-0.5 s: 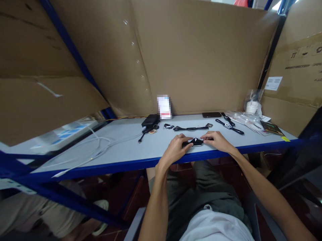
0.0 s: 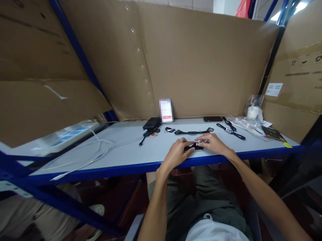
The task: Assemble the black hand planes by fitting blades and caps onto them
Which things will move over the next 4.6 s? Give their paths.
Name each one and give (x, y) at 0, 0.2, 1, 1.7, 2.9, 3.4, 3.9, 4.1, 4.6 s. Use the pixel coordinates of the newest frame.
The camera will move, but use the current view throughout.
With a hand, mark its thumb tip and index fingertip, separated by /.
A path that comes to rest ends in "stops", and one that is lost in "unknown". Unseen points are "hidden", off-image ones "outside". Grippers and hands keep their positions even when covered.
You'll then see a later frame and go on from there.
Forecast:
black watch-shaped hand plane: (197, 145) (195, 146) (192, 147) (221, 142) (221, 142) (235, 132) stops
black watch-shaped hand plane with patterned center: (229, 131) (229, 131) (229, 131) (228, 130) (223, 137) (228, 131) (198, 144) stops
right hand: (199, 144)/(195, 142) (195, 144)/(196, 143) (194, 145)/(199, 144) (225, 132)/(227, 132) (217, 140)/(219, 136) (226, 131)/(228, 128) (206, 146)/(201, 144) (205, 138)/(201, 137) (205, 138)/(205, 136)

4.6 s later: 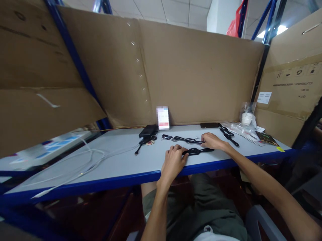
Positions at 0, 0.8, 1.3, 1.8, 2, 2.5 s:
slim black strap-like plane body: (190, 141) (222, 135) (217, 135) stops
small black caps: (167, 137) (167, 137) (167, 137) (165, 139) (178, 140) (193, 139)
right hand: (202, 145)/(202, 142) (229, 140)/(230, 138) (210, 135)/(213, 131) (169, 142)/(164, 143) (181, 143)/(177, 145) (206, 134)/(204, 133)

